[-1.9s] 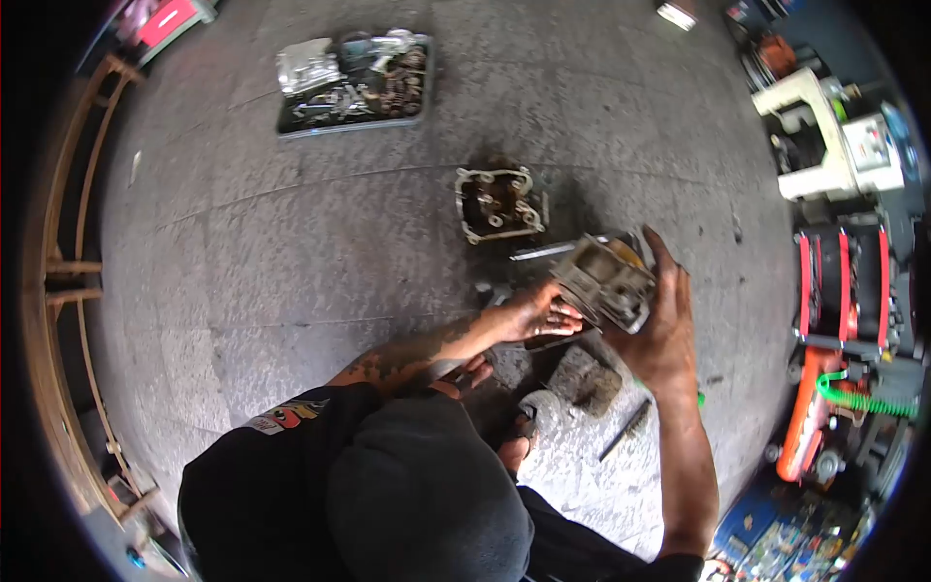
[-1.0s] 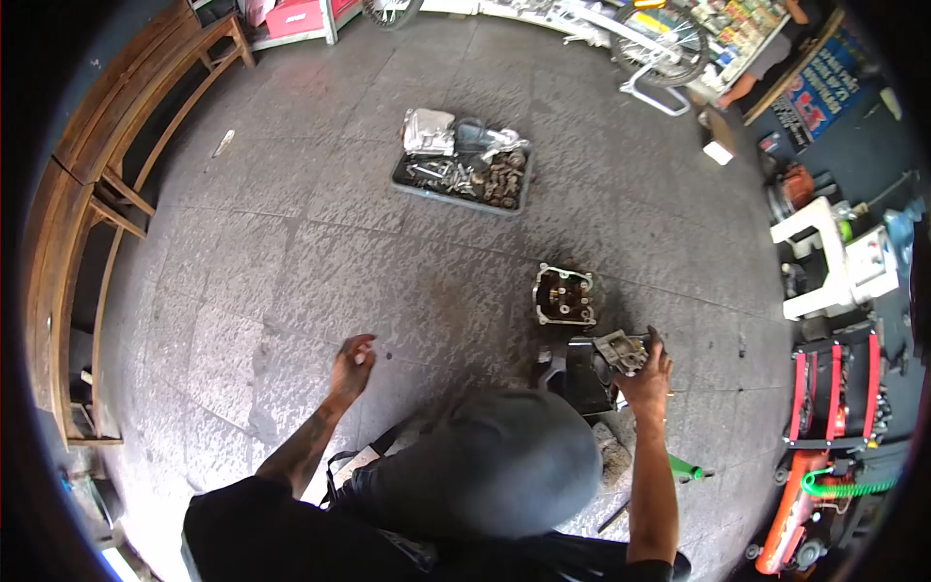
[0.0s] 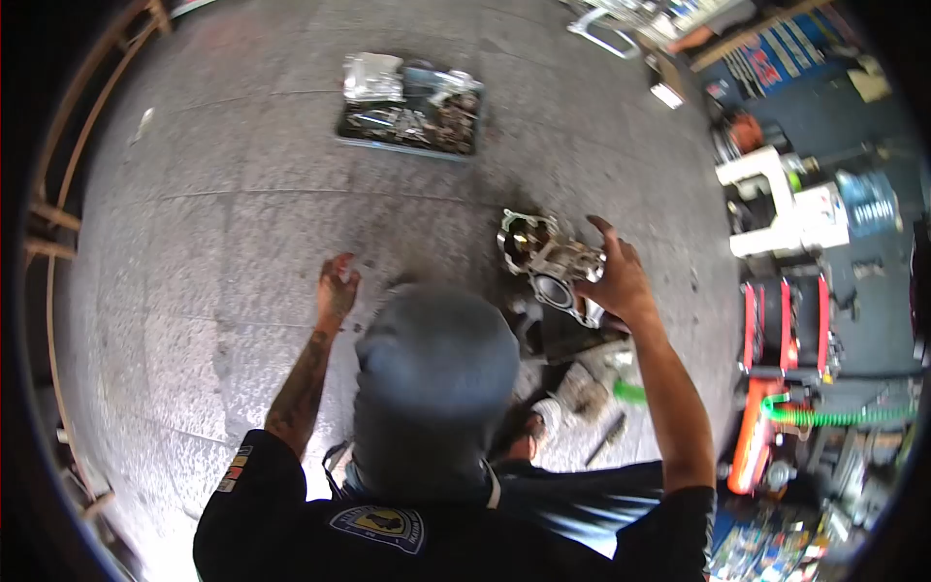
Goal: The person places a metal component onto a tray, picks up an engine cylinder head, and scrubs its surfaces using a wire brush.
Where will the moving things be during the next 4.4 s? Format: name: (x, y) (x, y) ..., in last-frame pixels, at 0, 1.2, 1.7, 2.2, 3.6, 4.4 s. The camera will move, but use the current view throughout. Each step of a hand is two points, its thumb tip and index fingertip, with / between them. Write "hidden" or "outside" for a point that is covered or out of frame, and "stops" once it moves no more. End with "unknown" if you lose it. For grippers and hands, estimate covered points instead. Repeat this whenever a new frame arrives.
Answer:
silver metal cylinder block: (567, 276) (357, 101) (366, 111) stops
left hand: (356, 274)/(351, 255) (318, 297)/(310, 285) (322, 298)/(315, 285) (327, 295)/(320, 282) (487, 198)/(499, 177) (567, 199)/(577, 184)
right hand: (584, 285)/(594, 218) (371, 115)/(356, 73) (380, 128)/(380, 83) (385, 126)/(391, 77) (719, 369)/(745, 354) (618, 424)/(634, 408)

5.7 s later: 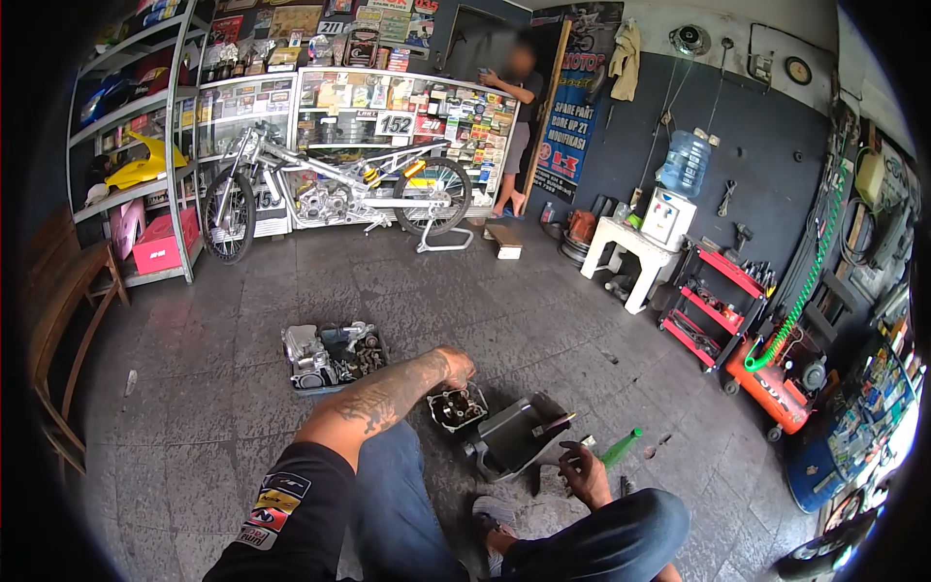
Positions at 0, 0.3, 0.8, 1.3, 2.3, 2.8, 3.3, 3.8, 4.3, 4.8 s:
left hand: (460, 391)/(463, 379) (460, 389)/(466, 379) (452, 391)/(456, 381) (449, 395)/(454, 383) (445, 397)/(444, 391) (448, 392)/(446, 386) (449, 389)/(450, 383) (451, 390)/(452, 383) stops
right hand: (564, 464)/(565, 445) (564, 466)/(564, 446) (567, 463)/(569, 447) (619, 414)/(617, 411) (506, 516)/(511, 514) (508, 518)/(512, 517) stops

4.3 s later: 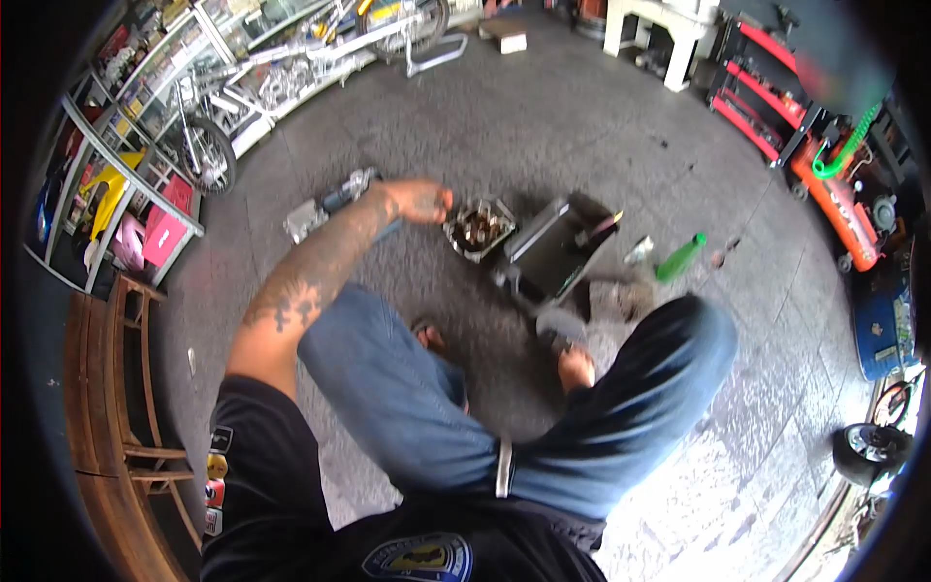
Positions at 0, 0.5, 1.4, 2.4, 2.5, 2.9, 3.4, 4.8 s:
left hand: (447, 202)/(454, 206) (446, 211)/(456, 211) (437, 211)/(445, 206) (447, 218)/(432, 214) (447, 233)/(435, 243) (458, 244)/(452, 248) (456, 242)/(449, 244) (445, 225)/(445, 222)
right hand: (566, 350)/(568, 348) (570, 353)/(571, 353) (608, 348)/(608, 342) (617, 304)/(621, 293) (613, 314)/(616, 303) (609, 310)/(610, 301) (600, 303)/(600, 293) (606, 303)/(604, 298)

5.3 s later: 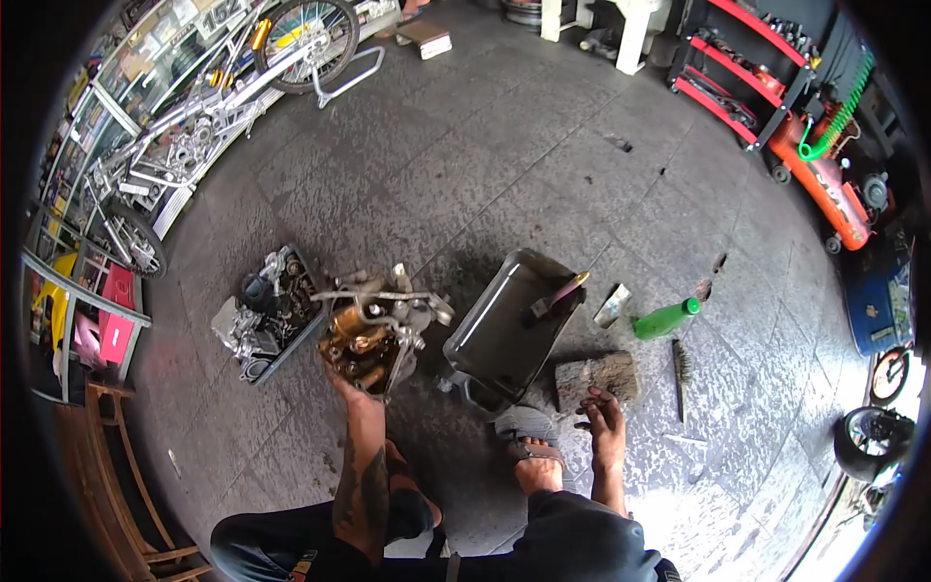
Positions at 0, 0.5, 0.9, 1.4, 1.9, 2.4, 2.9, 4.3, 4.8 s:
oily engine cylinder head: (372, 332) (388, 344) (389, 349) (451, 350) (564, 402) (575, 389) (587, 395) (585, 379) (580, 378)
black plastic wash pan: (511, 329) (513, 328) (499, 305) (478, 297) stops
left hand: (325, 342)/(349, 321) (341, 338)/(369, 315) (347, 345)/(375, 323) (399, 358)/(416, 342) (531, 393)/(533, 380) (554, 383)/(538, 350) (571, 390)/(555, 354) (567, 380)/(563, 352) (576, 417)/(550, 345)
right hand: (591, 406)/(593, 392) (538, 396)/(554, 375) (507, 362)/(535, 336) (584, 373)/(594, 356) (605, 403)/(610, 389) (641, 374)/(643, 362) (645, 390)/(641, 379) (623, 374)/(618, 375) (617, 351)/(614, 365)

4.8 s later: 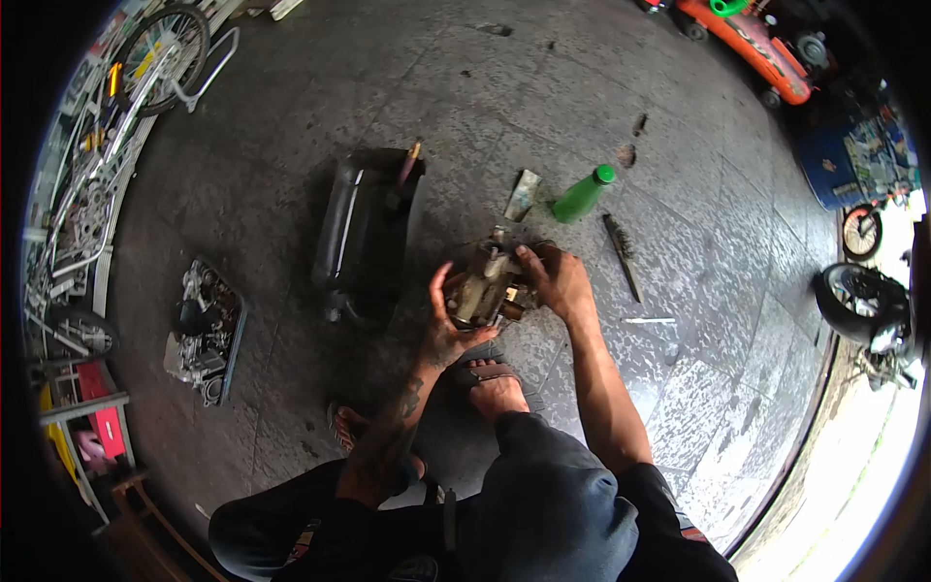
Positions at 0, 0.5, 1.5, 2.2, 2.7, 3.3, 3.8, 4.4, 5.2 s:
oily engine cylinder head: (493, 288) (492, 290) (521, 267) (518, 263) (517, 264) (515, 257) (519, 251) (522, 260) (515, 267)
wooden-handled wire brush: (623, 256) (623, 256) (623, 256) (624, 252) (669, 312) hidden hidden (696, 353) (512, 266)
left hand: (499, 334)/(448, 262) (496, 327)/(454, 284) (531, 306)/(481, 260) (530, 299)/(478, 262) (528, 305)/(477, 273) (533, 299)/(481, 270) (535, 292)/(475, 257) (531, 304)/(479, 266) (530, 297)/(488, 269)
right hand: (525, 247)/(531, 262) (520, 250)/(529, 272) (572, 267)/(575, 260) (626, 290)/(643, 269) (653, 335)/(654, 339) (625, 469)/(634, 460) (647, 468)/(647, 464) (685, 389)/(696, 373) (559, 303)/(531, 265)

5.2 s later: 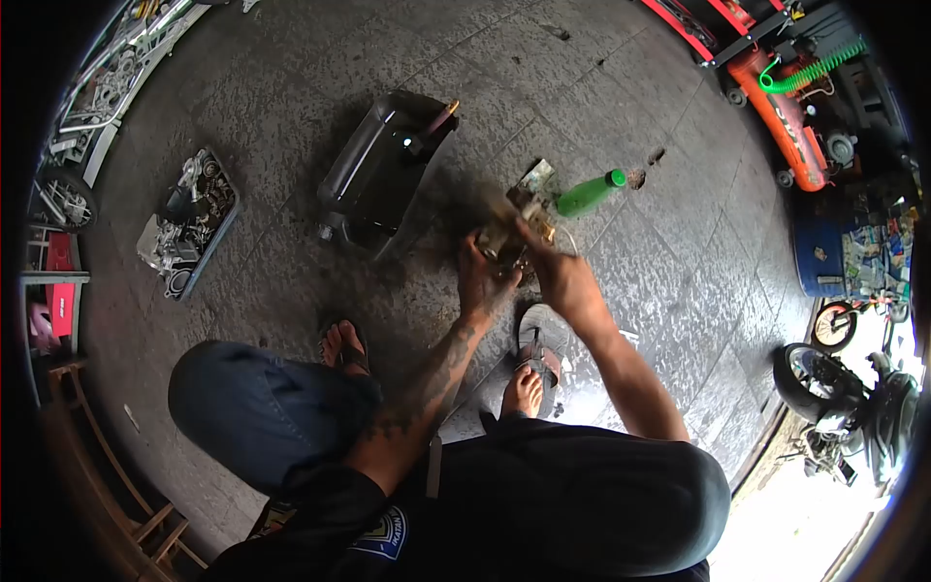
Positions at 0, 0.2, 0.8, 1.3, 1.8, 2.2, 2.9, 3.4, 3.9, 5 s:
wooden-handled wire brush: (516, 227) (542, 260) (505, 213) (523, 233) (524, 258) (525, 252) (550, 269) (586, 301) (518, 216) (538, 255)
left hand: (519, 267)/(488, 230) (516, 265)/(484, 230) (520, 267)/(491, 229) (515, 267)/(491, 228) (513, 272)/(487, 231) (520, 271)/(490, 232) (516, 272)/(485, 229) (525, 266)/(494, 229) (468, 229)/(488, 233) (506, 270)/(499, 260)
right hand: (548, 273)/(534, 230) (560, 296)/(549, 256) (537, 255)/(522, 215) (540, 279)/(533, 240) (542, 296)/(535, 258) (542, 286)/(534, 246) (568, 310)/(563, 276) (572, 338)/(598, 308) (537, 254)/(531, 216) (554, 307)/(556, 270)

